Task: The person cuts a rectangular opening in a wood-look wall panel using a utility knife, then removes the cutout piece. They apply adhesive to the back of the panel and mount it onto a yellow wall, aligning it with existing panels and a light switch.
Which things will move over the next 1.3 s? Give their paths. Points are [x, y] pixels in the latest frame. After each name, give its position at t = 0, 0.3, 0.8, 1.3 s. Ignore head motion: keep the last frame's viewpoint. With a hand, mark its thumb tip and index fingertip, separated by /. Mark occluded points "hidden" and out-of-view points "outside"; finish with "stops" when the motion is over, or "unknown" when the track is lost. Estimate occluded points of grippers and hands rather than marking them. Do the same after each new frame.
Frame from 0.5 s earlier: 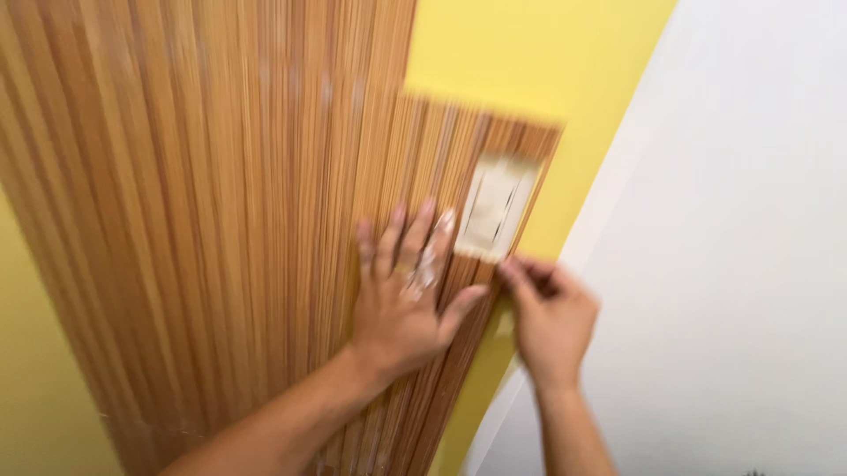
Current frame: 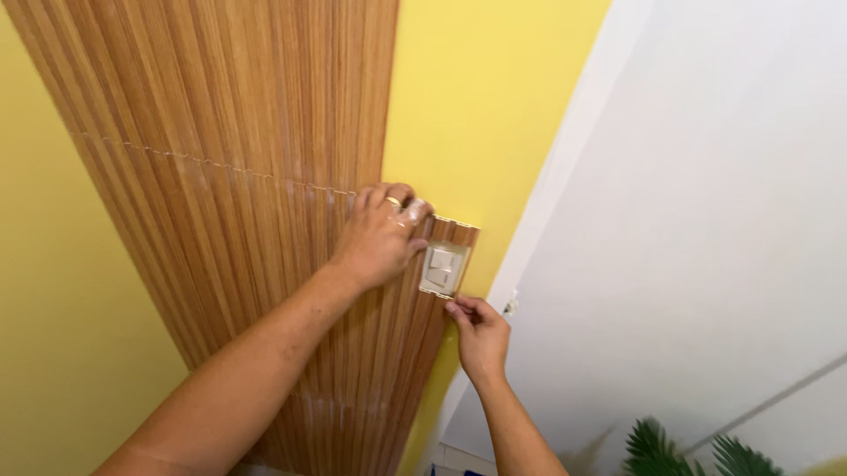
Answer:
wood-look wall panel with rectangular cutout: [408, 324] [411, 321] [429, 319] [444, 303]
left hand: [427, 246]/[427, 210] [424, 229]/[430, 193] [438, 238]/[432, 197] [428, 232]/[419, 191]

